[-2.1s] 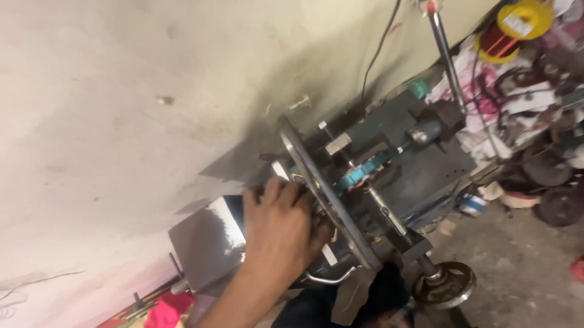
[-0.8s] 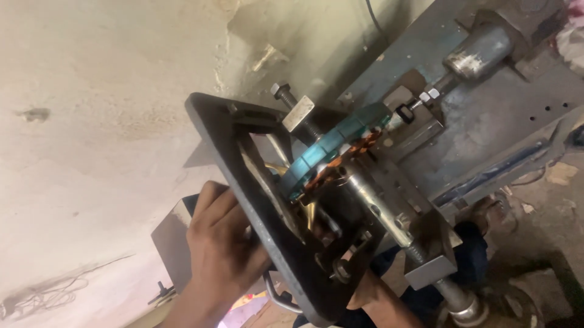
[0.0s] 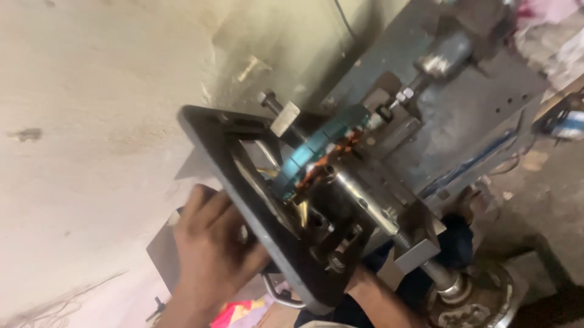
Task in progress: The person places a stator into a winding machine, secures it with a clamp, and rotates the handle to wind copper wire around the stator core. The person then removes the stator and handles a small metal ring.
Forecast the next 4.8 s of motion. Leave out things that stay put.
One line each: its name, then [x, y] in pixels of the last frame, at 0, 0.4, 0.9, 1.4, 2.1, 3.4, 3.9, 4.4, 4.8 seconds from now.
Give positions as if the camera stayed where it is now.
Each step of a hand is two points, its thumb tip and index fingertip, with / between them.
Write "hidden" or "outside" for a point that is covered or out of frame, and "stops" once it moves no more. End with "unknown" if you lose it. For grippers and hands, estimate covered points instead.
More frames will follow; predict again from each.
steel open-end wrench: hidden hidden hidden hidden [269, 307] hidden [253, 300] [224, 314] [254, 299]
rotating steel winding arm: [276, 290] [269, 276] [260, 259] [255, 245] [251, 261] [243, 288] [251, 254] stops
left hand: [265, 236]/[253, 207] [247, 262]/[248, 213] [249, 255]/[236, 214] [248, 259]/[244, 218] [240, 272]/[237, 234] [238, 269]/[243, 229] [240, 265]/[244, 227] stops
right hand: [301, 270]/[290, 245] [309, 273]/[294, 251] [301, 273]/[297, 253] [421, 302]/[414, 287] outside/[284, 306] [220, 286]/[212, 237] [260, 323]/[264, 295] [231, 324]/[236, 308] [265, 323]/[264, 299]

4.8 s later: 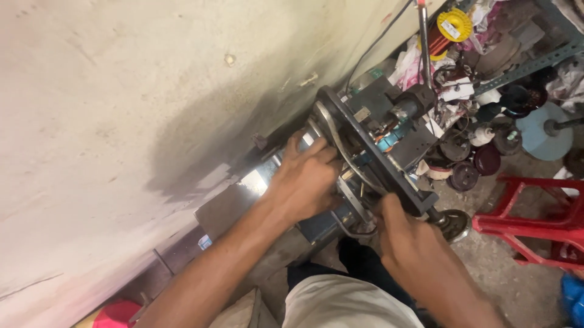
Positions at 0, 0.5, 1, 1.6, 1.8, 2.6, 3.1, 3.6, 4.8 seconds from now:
steel open-end wrench: [372, 211] hidden hidden [371, 215] [372, 215] [378, 214] [374, 211] hidden [510, 152]
rotating steel winding arm: [345, 190] [345, 189] [337, 218] [345, 192] [344, 193] [345, 187] [345, 187] [349, 194] [358, 194]
left hand: [333, 204]/[336, 174] [330, 206]/[336, 170] [333, 205]/[335, 178] [334, 206]/[335, 176] [332, 204]/[336, 175] [336, 203]/[339, 169] [336, 203]/[342, 163] [335, 201]/[340, 171] [349, 191]/[336, 148]
right hand: [384, 224]/[387, 205] [394, 223]/[388, 186] [360, 194]/[358, 151] [386, 229]/[385, 199] [363, 204]/[364, 168] [395, 231]/[394, 206] [395, 229]/[388, 199] [376, 211]/[375, 161] [538, 151]/[527, 128]

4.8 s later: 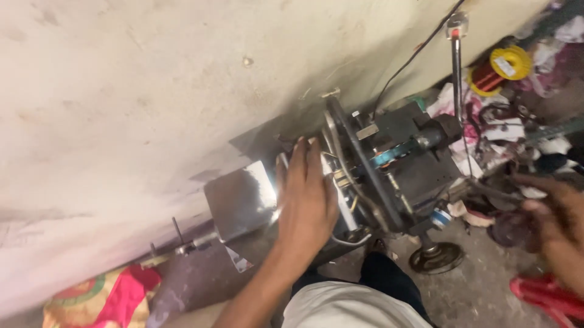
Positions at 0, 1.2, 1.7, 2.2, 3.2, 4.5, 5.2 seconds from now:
steel open-end wrench: [497, 193] [428, 188] stops
long chrome lever handle: [457, 77] [477, 119] [512, 157] [491, 128] [457, 80] stops
teal stator with copper coils: [391, 156] [391, 156] [391, 156] [391, 156] [380, 163] [415, 158] [418, 167]
rotating steel winding arm: [339, 196] [326, 164] [325, 165] [326, 163] [328, 154] [386, 232] [386, 232]
left hand: [332, 192]/[328, 151] [330, 186]/[316, 157] [332, 188]/[317, 158] [333, 189]/[318, 161] [340, 186]/[324, 157] [414, 135]/[411, 120] [421, 125]/[417, 92]
right hand: [532, 201]/[525, 177] [465, 57]/[488, 31] [546, 185]/[549, 201] unknown

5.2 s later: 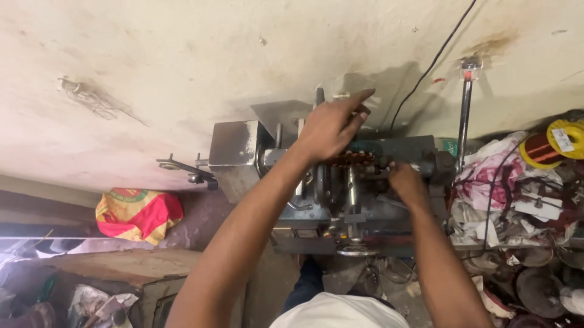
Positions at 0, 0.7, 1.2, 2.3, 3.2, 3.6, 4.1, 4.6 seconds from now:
rotating steel winding arm: [299, 178] [299, 178] [311, 144] [313, 153] [307, 153] stops
left hand: [364, 116]/[373, 92] [361, 115]/[371, 90] [331, 145]/[315, 111] [333, 193]/[322, 165] [332, 194]/[322, 165] [334, 193]/[324, 164] [317, 219]/[296, 192] [300, 210]/[307, 208]
right hand: [392, 169]/[399, 160] [393, 170]/[396, 168] [396, 168]/[399, 162] [393, 167]/[395, 175] [390, 164]/[391, 173] [397, 165]/[395, 158] stops

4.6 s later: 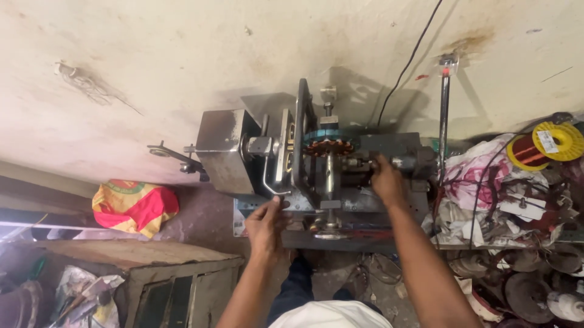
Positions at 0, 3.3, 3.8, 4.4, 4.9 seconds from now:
left hand: [273, 198]/[281, 198] [191, 172]/[185, 163] [213, 191]/[212, 189] [236, 224]/[242, 218] [290, 190]/[292, 173]

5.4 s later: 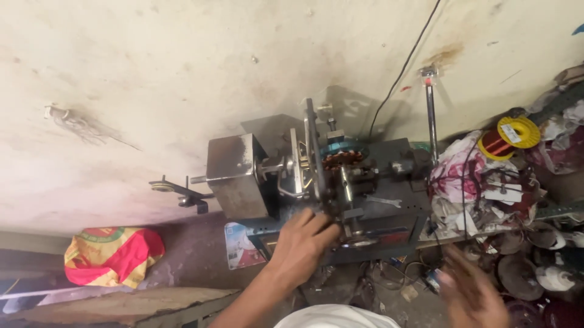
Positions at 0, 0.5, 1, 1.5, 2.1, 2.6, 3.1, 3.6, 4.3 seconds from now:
small metal ring: hidden [319, 231] [319, 244] [309, 242] [309, 239] [303, 241] [307, 241] [308, 240] hidden
left hand: [324, 239]/[331, 228] [304, 235]/[308, 219] [316, 245]/[318, 228] [306, 235]/[311, 233] [304, 233]/[309, 232] [304, 233]/[309, 232] [305, 233]/[311, 231] [305, 234]/[312, 233] [276, 256]/[272, 237]
right hand: [442, 273]/[442, 244] [333, 240]/[332, 238] [331, 251]/[332, 247] [322, 254]/[326, 252] [308, 253]/[311, 247] [312, 248]/[316, 244] [310, 254]/[313, 248] [316, 248]/[321, 245] [336, 282]/[337, 272]

